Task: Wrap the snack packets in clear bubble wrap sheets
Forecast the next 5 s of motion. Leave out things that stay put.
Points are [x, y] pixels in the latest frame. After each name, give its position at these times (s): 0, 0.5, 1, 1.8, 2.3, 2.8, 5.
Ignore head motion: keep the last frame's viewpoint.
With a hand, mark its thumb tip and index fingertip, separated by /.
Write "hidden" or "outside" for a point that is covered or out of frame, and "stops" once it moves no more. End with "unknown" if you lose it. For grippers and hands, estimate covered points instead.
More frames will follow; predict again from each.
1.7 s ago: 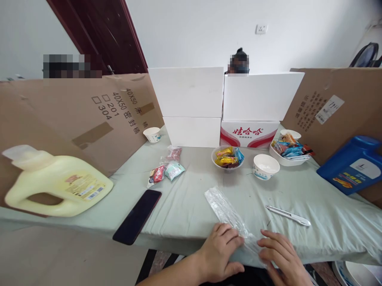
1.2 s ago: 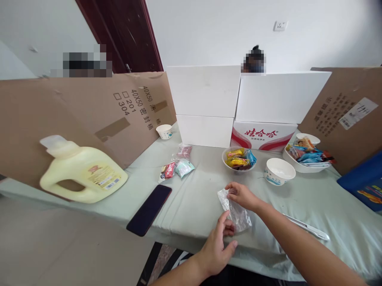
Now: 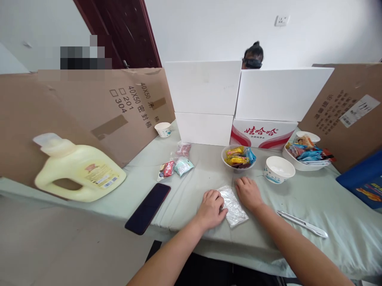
clear plastic wrap sheet: [233, 208] [235, 221] [232, 218] [228, 209] [225, 210] [267, 172] [278, 170]
clear plastic wrap sheet: [182, 150] [182, 150] [182, 150] [182, 150] [182, 150] [182, 150] [198, 145]
red-brown snack packet: [184, 149] [184, 149] [184, 149] [184, 149] [184, 149] [184, 149] [199, 145]
left hand: [225, 209]/[223, 208] [230, 214]/[232, 209] [229, 217]/[235, 206] [229, 215]/[228, 212] [220, 210]/[224, 206] [215, 200]/[218, 200] [196, 141]/[196, 143]
right hand: [237, 185]/[235, 184] [244, 248]/[231, 237] [240, 225]/[233, 227] [230, 202]/[230, 205] [233, 210]/[227, 208] [268, 179]/[261, 177] [291, 236]/[287, 227]

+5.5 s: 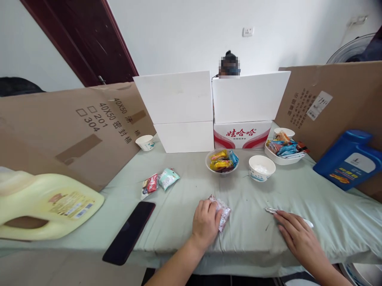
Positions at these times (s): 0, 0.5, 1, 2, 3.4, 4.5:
clear plastic wrap sheet: [221, 213] [216, 215] [215, 217] [225, 221] [225, 226] [215, 217]
red-brown snack packet: [221, 213] [216, 214] [216, 216] [221, 219] [221, 219] [210, 156]
white utility knife: [289, 216] [237, 217] [265, 214] [281, 227] stops
left hand: [219, 210]/[219, 205] [211, 226]/[217, 215] [207, 223]/[204, 207] [188, 230]/[189, 227] [209, 228]/[217, 229] [208, 156]/[210, 158]
right hand: [280, 227]/[274, 214] [232, 216]/[225, 208] [263, 215]/[257, 209] [263, 227]/[260, 221] [239, 205]/[233, 199] [237, 209]/[230, 203]

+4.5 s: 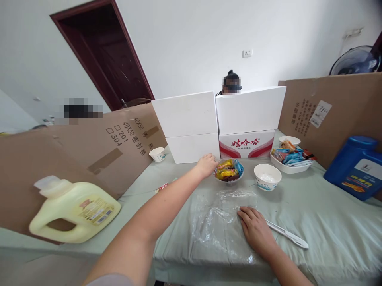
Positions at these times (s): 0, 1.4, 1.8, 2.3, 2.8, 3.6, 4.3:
clear plastic wrap sheet: [222, 226] [234, 243] [233, 242] [222, 235] stops
left hand: [214, 166]/[216, 168] [202, 254]/[206, 234] [200, 264]/[206, 266] [190, 231]/[192, 235] [189, 227]/[190, 232] [195, 218]/[191, 219] [235, 249]/[238, 224]
right hand: [244, 219]/[237, 213] [264, 231]/[258, 224] outside/[267, 256] [260, 255]/[253, 247] [254, 230]/[252, 228] [257, 238]/[252, 227] [245, 233]/[243, 220]

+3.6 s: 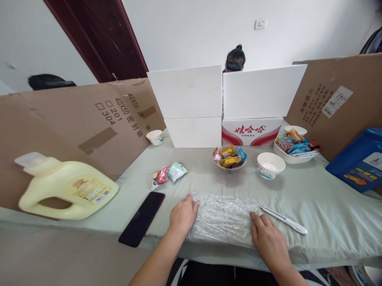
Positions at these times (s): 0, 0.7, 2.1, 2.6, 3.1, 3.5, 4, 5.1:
clear plastic wrap sheet: [223, 219] [223, 220] [223, 221] [222, 217] [222, 217] [223, 217] [233, 227] [226, 215]
left hand: [195, 202]/[191, 202] [234, 231]/[238, 209] [181, 231]/[186, 233] [187, 207]/[189, 206] [189, 206]/[190, 201] [229, 232]/[225, 207] [220, 231]/[225, 220] [224, 254]/[228, 221]
right hand: [256, 222]/[251, 212] [245, 217]/[243, 205] [264, 246]/[258, 245] [256, 212]/[253, 212] [254, 212]/[253, 208] [227, 236]/[226, 209] [275, 257]/[260, 242] [227, 196]/[225, 191]

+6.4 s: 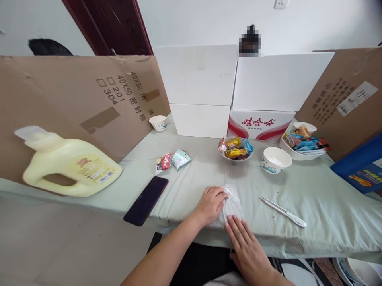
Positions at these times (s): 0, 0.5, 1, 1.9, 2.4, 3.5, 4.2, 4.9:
clear plastic wrap sheet: [232, 207] [230, 216] [228, 204] [229, 203] [226, 203] hidden hidden hidden
white paper bowl with blue pattern: [276, 160] [276, 160] [276, 160] [276, 160] [276, 160] [274, 162] [284, 183] [278, 159]
teal snack packet: [180, 159] [180, 159] [180, 159] [180, 159] [180, 159] [180, 159] [182, 160] [234, 191]
clear plastic wrap sheet: [180, 159] [180, 159] [180, 159] [180, 159] [180, 159] [180, 159] [182, 160] [234, 191]
left hand: [223, 201]/[230, 197] [226, 210]/[233, 207] [219, 203]/[230, 191] [226, 208]/[230, 201] [222, 201]/[227, 197] [219, 200]/[224, 195] [189, 154]/[186, 149] [222, 198]/[228, 198]
right hand: [227, 247]/[224, 225] [240, 232]/[232, 231] [234, 199]/[232, 200] [233, 194]/[235, 197] [232, 206]/[225, 202] [263, 159]/[264, 159] [282, 203]/[280, 195] [272, 172]/[270, 166]

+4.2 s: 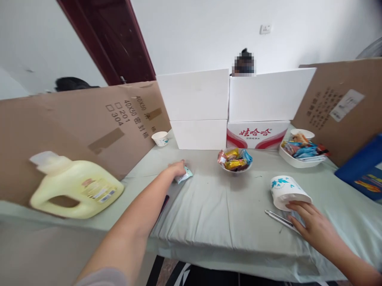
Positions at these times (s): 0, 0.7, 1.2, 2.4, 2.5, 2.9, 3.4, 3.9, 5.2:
white utility knife: [284, 222] [284, 222] [257, 208] [291, 219] [289, 219] [310, 232] stops
white paper bowl with blue pattern: [289, 194] [279, 168] stops
teal snack packet: [184, 174] [238, 205] [235, 206] [250, 213] [250, 212] [252, 213] [256, 213] [245, 212] [245, 212]
clear plastic wrap sheet: [184, 174] [238, 205] [235, 206] [250, 213] [250, 212] [257, 215] [268, 215] [246, 214] [236, 209]
left hand: [190, 167]/[188, 163] [226, 213]/[231, 213] [227, 222]/[236, 212] [236, 230]/[243, 219] [236, 229]/[243, 219] [236, 230]/[242, 220] [254, 223]/[256, 203] [217, 206]/[217, 205] [230, 196]/[234, 197]
right hand: [289, 217]/[287, 207] [274, 183]/[272, 176] [257, 209]/[246, 202] [291, 219]/[282, 214] [286, 216]/[281, 211] [272, 211]/[269, 206] [271, 237]/[269, 234] [271, 237]/[265, 227] [260, 183]/[259, 186]

